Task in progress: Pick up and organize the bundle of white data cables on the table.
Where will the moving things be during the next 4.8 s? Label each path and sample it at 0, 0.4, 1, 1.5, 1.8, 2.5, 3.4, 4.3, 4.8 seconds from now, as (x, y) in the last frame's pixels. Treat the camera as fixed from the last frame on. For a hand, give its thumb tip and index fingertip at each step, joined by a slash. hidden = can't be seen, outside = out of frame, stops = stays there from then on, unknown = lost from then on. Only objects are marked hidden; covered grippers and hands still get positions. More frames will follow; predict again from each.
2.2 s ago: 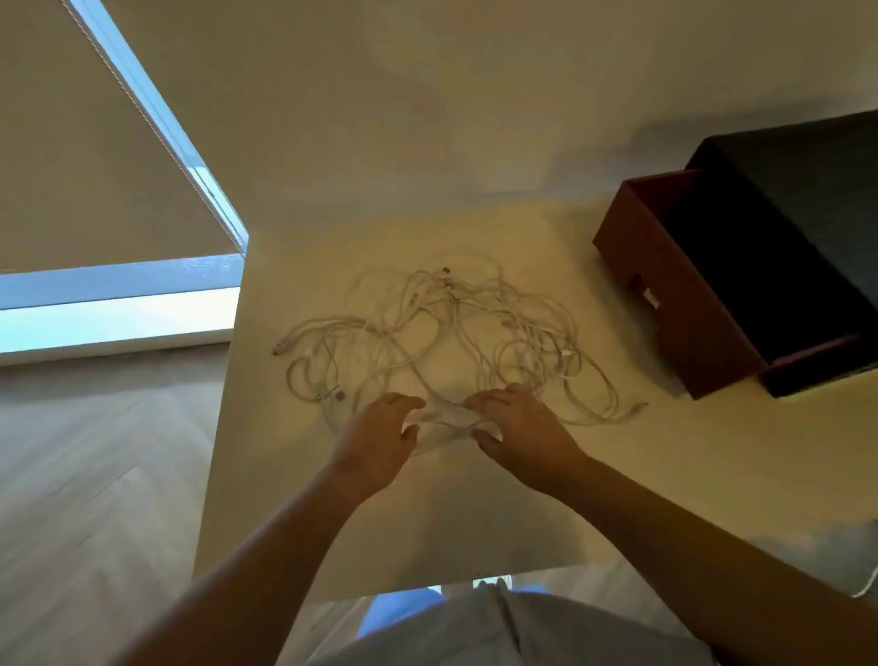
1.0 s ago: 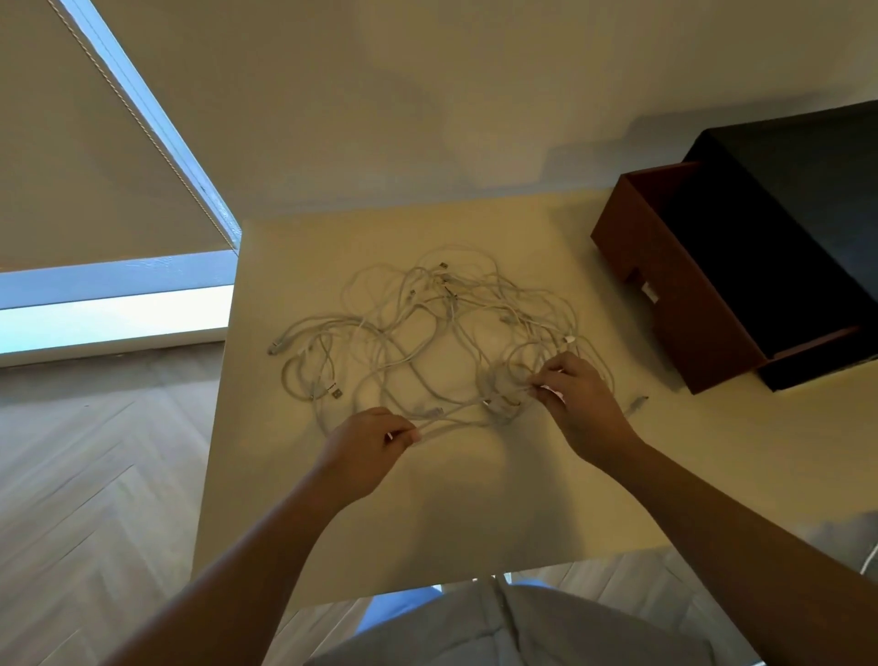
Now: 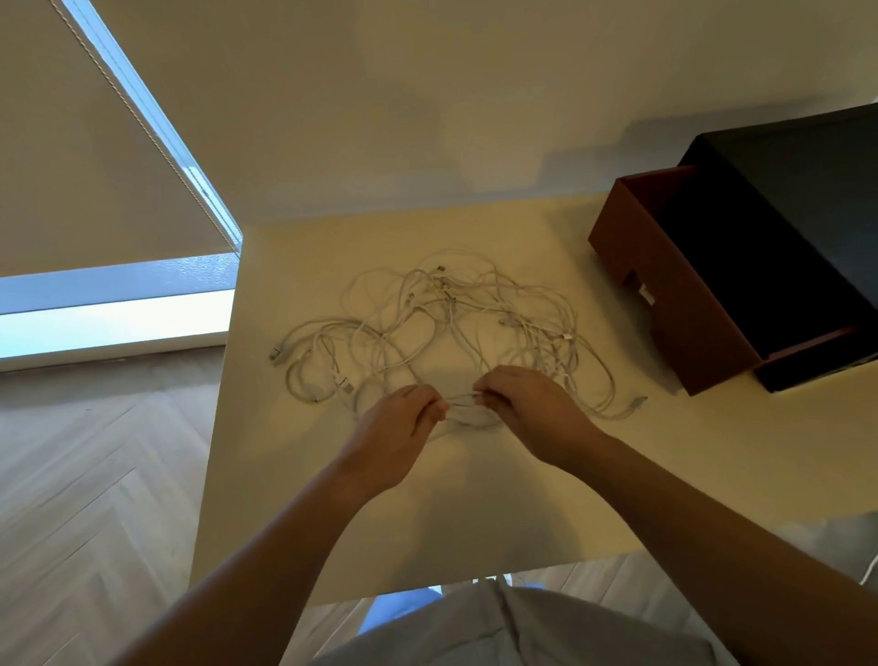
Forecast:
tangled bundle of white data cables: (450, 346) (446, 351) (445, 351) (441, 351) (440, 347) (437, 355) (458, 359) (471, 338) (487, 347)
left hand: (441, 401)/(441, 419) (393, 398)/(408, 396) (362, 402)/(350, 374) (356, 384)/(360, 376) (357, 371)/(359, 373) (401, 349)/(403, 367) (335, 299)/(354, 276) (506, 355)/(527, 374) (403, 293)/(432, 298)
right hand: (479, 392)/(472, 394) (514, 376)/(497, 336) (465, 383)/(459, 386) (487, 371)/(478, 375) (507, 381)/(493, 344) (457, 326)/(450, 356) (559, 444)/(559, 447) (573, 388)/(578, 404) (599, 330)/(583, 330)

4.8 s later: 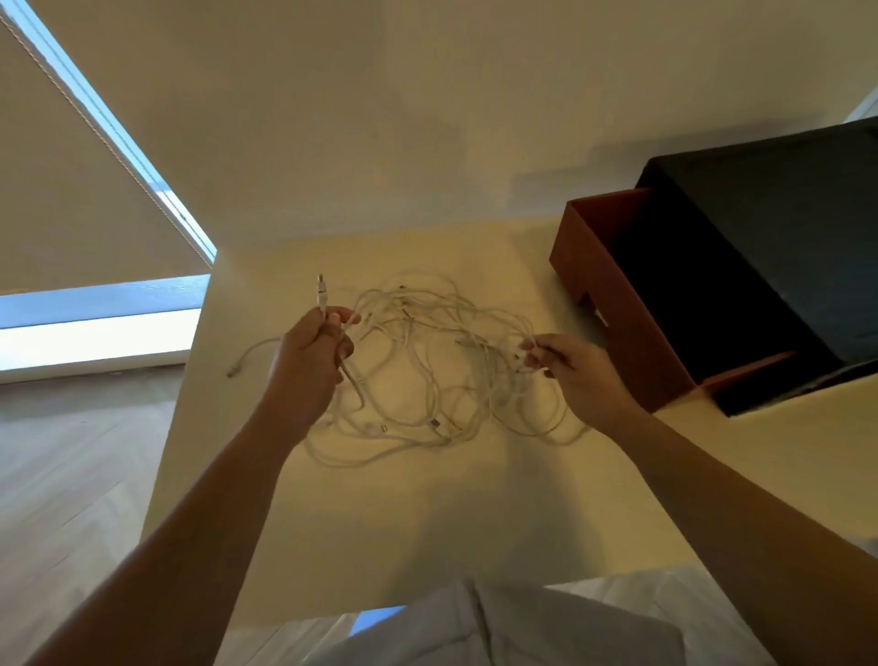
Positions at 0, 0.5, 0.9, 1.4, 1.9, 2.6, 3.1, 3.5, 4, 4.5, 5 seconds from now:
tangled bundle of white data cables: (418, 368) (430, 359) (411, 338) (430, 367) (424, 366) (456, 370) (451, 372) (437, 370) (433, 365) (429, 367) (445, 350)
left hand: (329, 315)/(355, 320) (390, 296)/(411, 279) (463, 318)/(479, 345) (404, 282)/(425, 302) (383, 293)/(409, 301) (462, 308)/(481, 281) (457, 306)/(474, 326) (425, 282)/(446, 297) (370, 260)/(393, 235) (356, 247)/(397, 256) (383, 244)/(425, 252)
right hand: (537, 351)/(520, 351) (522, 305)/(514, 307) (510, 326)/(521, 313) (519, 366)/(517, 383) (537, 359)/(525, 369) (511, 359)/(488, 353) (505, 338)/(496, 344) (493, 340)/(488, 357) (524, 299)/(512, 292) (534, 349)/(532, 341) (385, 422)/(376, 350)

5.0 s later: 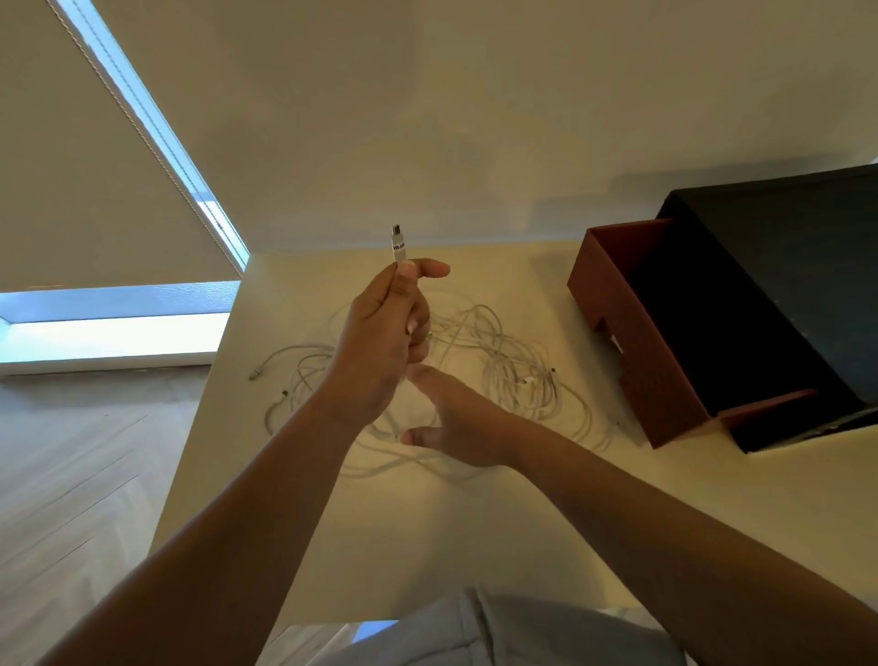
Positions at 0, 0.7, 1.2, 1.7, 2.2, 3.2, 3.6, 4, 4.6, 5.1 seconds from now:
tangled bundle of white data cables: (460, 367) (430, 384) (404, 382) (403, 389) (399, 387) (400, 386) (393, 387) (379, 388) (365, 390) (366, 386)
left hand: (408, 264)/(446, 273) (298, 242)/(340, 240) (269, 247)/(305, 250) (300, 298)/(328, 310) (318, 330)/(341, 341) (310, 337)/(337, 346) (314, 335)/(342, 343) (322, 349)/(350, 350) (336, 337)/(361, 350) (333, 331)/(353, 344)
right hand: (397, 433)/(394, 362) (445, 450)/(445, 465) (447, 455)/(466, 464) (472, 461)/(487, 461) (466, 428)/(471, 425) (460, 441)/(459, 434) (463, 391)/(455, 391) (414, 348)/(400, 349) (349, 359)/(347, 352) (340, 366)/(355, 365)

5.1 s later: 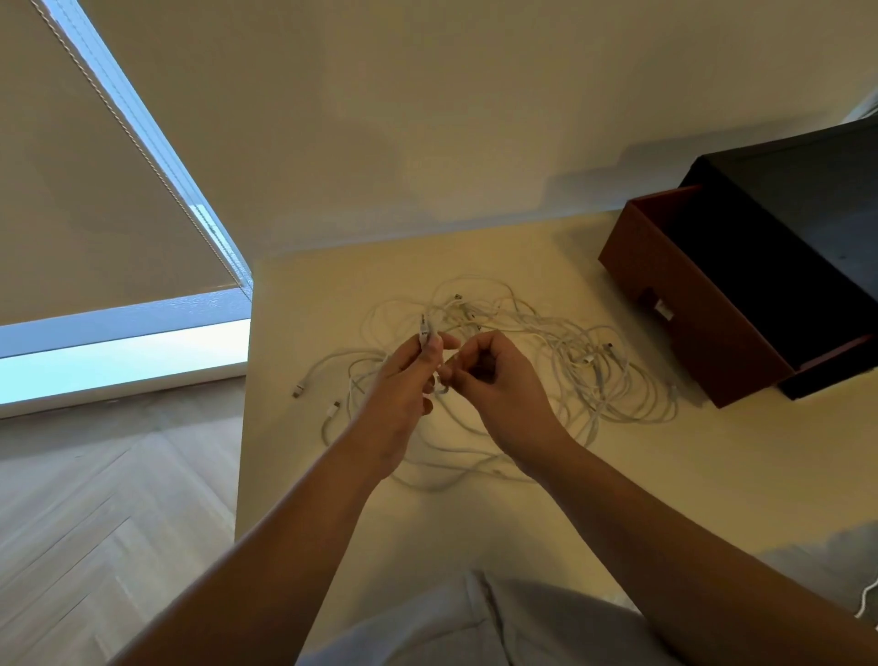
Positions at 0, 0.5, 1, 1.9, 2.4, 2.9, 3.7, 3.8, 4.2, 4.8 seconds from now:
tangled bundle of white data cables: (480, 387) (501, 373) (487, 371) (485, 394) (474, 386) (470, 381) (476, 381) (479, 383) (490, 393) (483, 389)
left hand: (436, 333)/(462, 344) (371, 305)/(393, 326) (355, 286)/(351, 336) (461, 346)/(446, 366) (391, 306)/(406, 315) (343, 284)/(359, 302) (399, 309)/(402, 298) (415, 312)/(417, 299) (488, 340)/(487, 338) (446, 295)/(431, 318)
right hand: (444, 370)/(459, 367) (428, 392)/(424, 407) (467, 409)/(460, 421) (482, 350)/(479, 348) (493, 362)/(484, 371) (520, 368)/(510, 372) (545, 311)/(524, 311) (537, 311)/(525, 316) (504, 315)/(516, 313) (489, 365)/(487, 374)

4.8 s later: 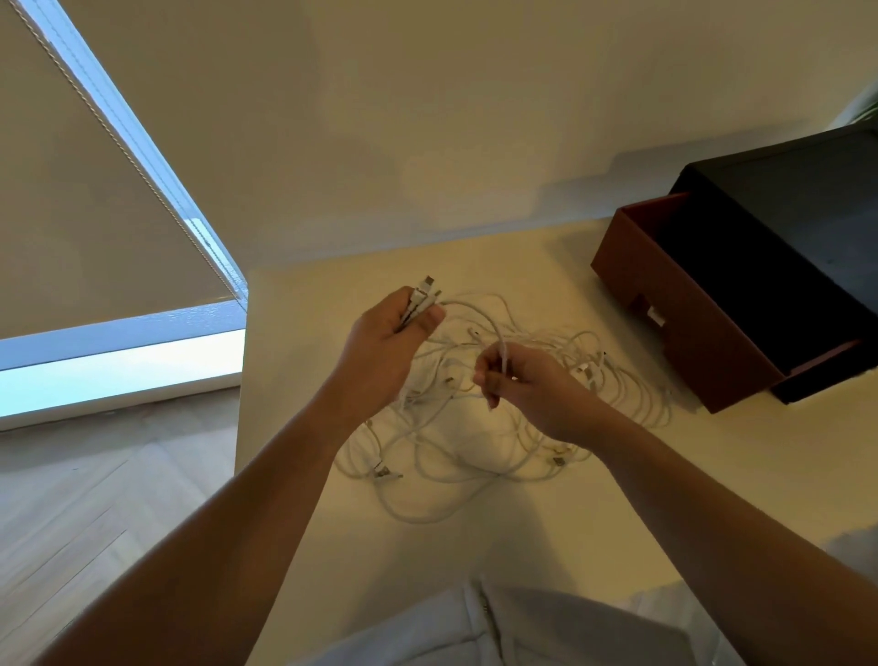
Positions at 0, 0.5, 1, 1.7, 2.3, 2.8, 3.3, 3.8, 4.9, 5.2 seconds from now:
tangled bundle of white data cables: (473, 398) (451, 388) (455, 395) (471, 395) (469, 404) (466, 406) (476, 392) (469, 399) (505, 401) (505, 404)
left hand: (435, 306)/(421, 328) (339, 294)/(332, 322) (352, 307)/(348, 333) (369, 307)/(375, 317) (370, 291)/(349, 326) (363, 298)/(343, 331) (357, 301)/(339, 337) (258, 265)/(249, 306) (456, 411)/(464, 441) (434, 396)/(437, 420)
right hand: (480, 374)/(477, 384) (455, 396)/(444, 401) (485, 311)/(472, 305) (548, 283)/(533, 287) (553, 360)/(535, 366) (540, 416)/(521, 392) (405, 445)/(389, 373) (405, 441)/(423, 453) (474, 421)/(483, 446) (500, 431)/(503, 450)

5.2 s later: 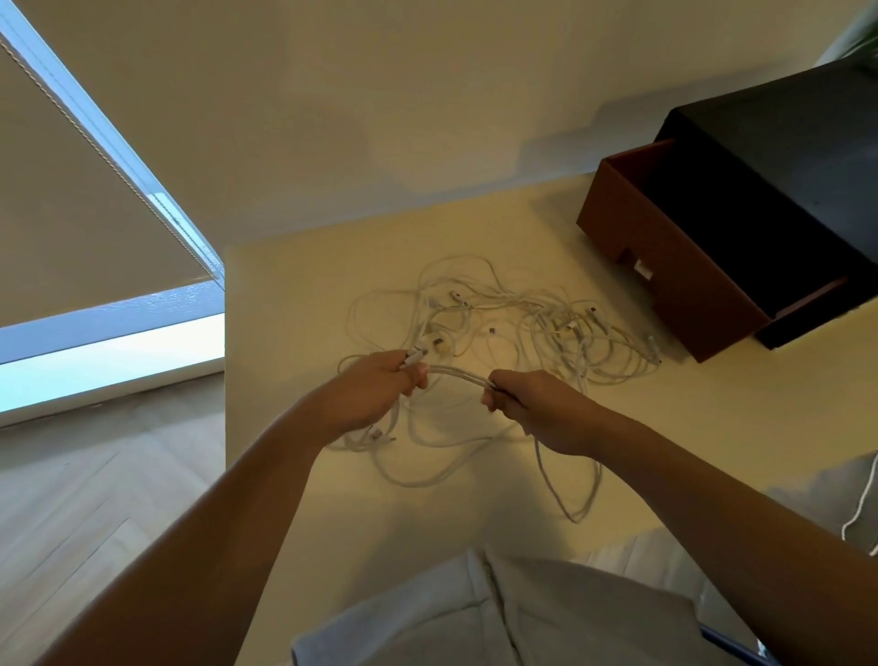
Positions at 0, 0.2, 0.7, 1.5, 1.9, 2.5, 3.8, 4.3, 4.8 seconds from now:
tangled bundle of white data cables: (494, 364) (480, 366) (484, 372) (476, 374) (477, 369) (477, 370) (482, 387) (483, 381) (476, 382)
left hand: (422, 360)/(426, 384) (375, 334)/(370, 355) (377, 321)/(356, 333) (367, 351)/(337, 363) (360, 347)/(329, 360) (366, 350)/(336, 361) (377, 429)/(357, 433) (373, 405)/(361, 408) (349, 404)/(332, 420)
right hand: (491, 391)/(495, 409) (526, 405)/(535, 415) (560, 370)/(583, 423) (573, 361)/(565, 343) (624, 327)/(595, 317) (559, 365)/(556, 336) (582, 405)/(571, 377) (478, 438)/(467, 417) (491, 407)/(497, 404)

